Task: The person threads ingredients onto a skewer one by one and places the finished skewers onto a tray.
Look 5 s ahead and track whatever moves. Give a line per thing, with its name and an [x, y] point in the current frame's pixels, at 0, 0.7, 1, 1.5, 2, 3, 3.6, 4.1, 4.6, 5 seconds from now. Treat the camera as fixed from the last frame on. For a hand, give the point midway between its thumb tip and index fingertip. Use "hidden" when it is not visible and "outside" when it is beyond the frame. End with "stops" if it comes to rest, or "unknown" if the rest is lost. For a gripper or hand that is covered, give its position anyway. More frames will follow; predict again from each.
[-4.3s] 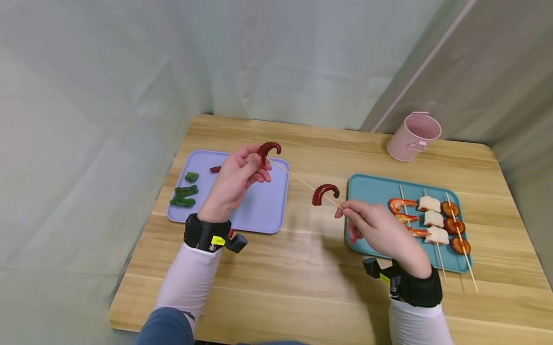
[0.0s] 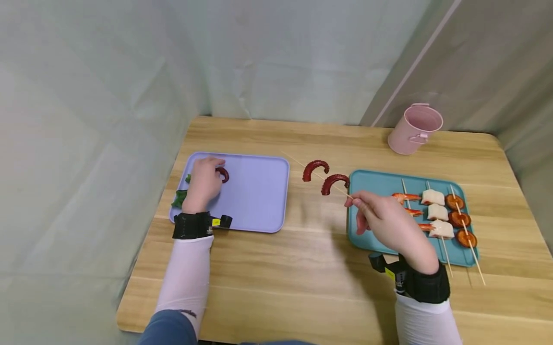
wooden skewer: [321, 177] [321, 177] [321, 177] [319, 181] [317, 183] [313, 188] [315, 185] [335, 172] [405, 201] [399, 207]
dark red octopus tentacle: [334, 179] [334, 178] [335, 179] [334, 181] [333, 184] [329, 188] [331, 184] [349, 174] [404, 197] [404, 213]
dark red octopus tentacle: [314, 166] [315, 165] [314, 165] [311, 168] [309, 172] [305, 178] [306, 173] [328, 158] [398, 180] [396, 196]
dark red octopus tentacle: [223, 172] [231, 162] [258, 156] [267, 154] [268, 153] [284, 166] [288, 167] [310, 145] [395, 163] [392, 180]
left hand: [211, 166] [223, 163] [247, 154] [256, 154] [257, 154] [271, 165] [271, 157] stops
right hand: [341, 204] [342, 204] [343, 204] [344, 205] [342, 207] [341, 209] [342, 208] [358, 202] [398, 227] [396, 238]

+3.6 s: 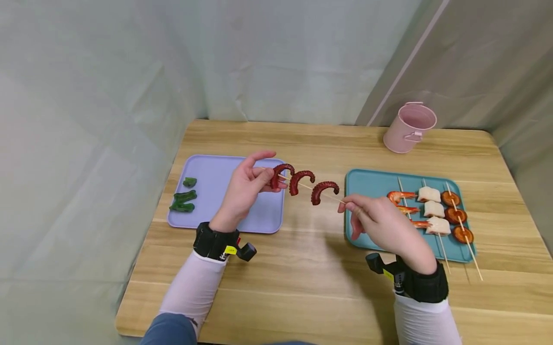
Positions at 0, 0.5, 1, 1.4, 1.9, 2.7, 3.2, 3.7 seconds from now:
wooden skewer: [308, 188] [328, 174] [399, 200] [393, 206] [382, 214] stops
dark red octopus tentacle: [324, 186] [342, 176] [397, 196] [398, 212] [388, 219] [384, 216] stops
dark red octopus tentacle: [300, 176] [321, 160] [391, 180] [390, 196] [381, 203] stops
dark red octopus tentacle: [281, 171] [302, 149] [387, 164] [385, 180] [375, 189] [379, 185] stops
right hand: [335, 209] [350, 204] [392, 226] [391, 237] [384, 242] [376, 235] [376, 244] [377, 244]

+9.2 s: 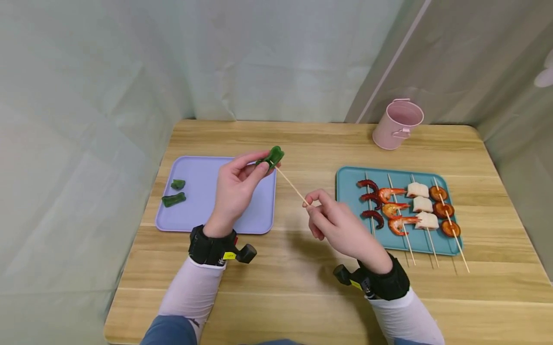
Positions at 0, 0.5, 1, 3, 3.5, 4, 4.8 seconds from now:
wooden skewer: [299, 194] [298, 192] [297, 188] [294, 193] [304, 181] [313, 175] [321, 172]
green pepper piece: [271, 158] [267, 161] [267, 158] [296, 192] [308, 182] [315, 177] [323, 174]
left hand: [259, 159] [257, 165] [255, 155] [280, 189] [291, 181] [265, 170] [162, 194]
right hand: [297, 208] [296, 203] [296, 199] [292, 204] [302, 193] [310, 190] [317, 186]

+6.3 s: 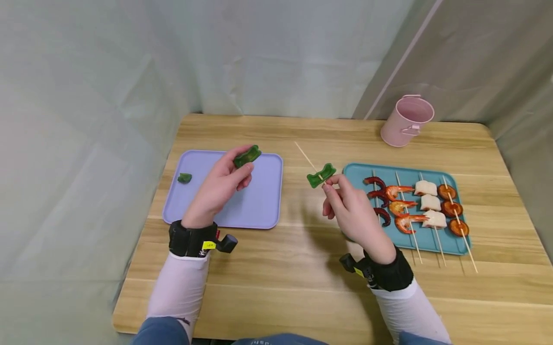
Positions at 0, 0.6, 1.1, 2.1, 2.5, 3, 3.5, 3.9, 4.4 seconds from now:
wooden skewer: [320, 175] [304, 185] stops
green pepper piece: [321, 175] [307, 186] stops
green pepper piece: [247, 156] [262, 152] [266, 153] [267, 154] [266, 155] [267, 153] [270, 152] [270, 152] [275, 156]
left hand: [244, 155] [254, 153] [260, 155] stops
right hand: [314, 187] [302, 198] [301, 201] stops

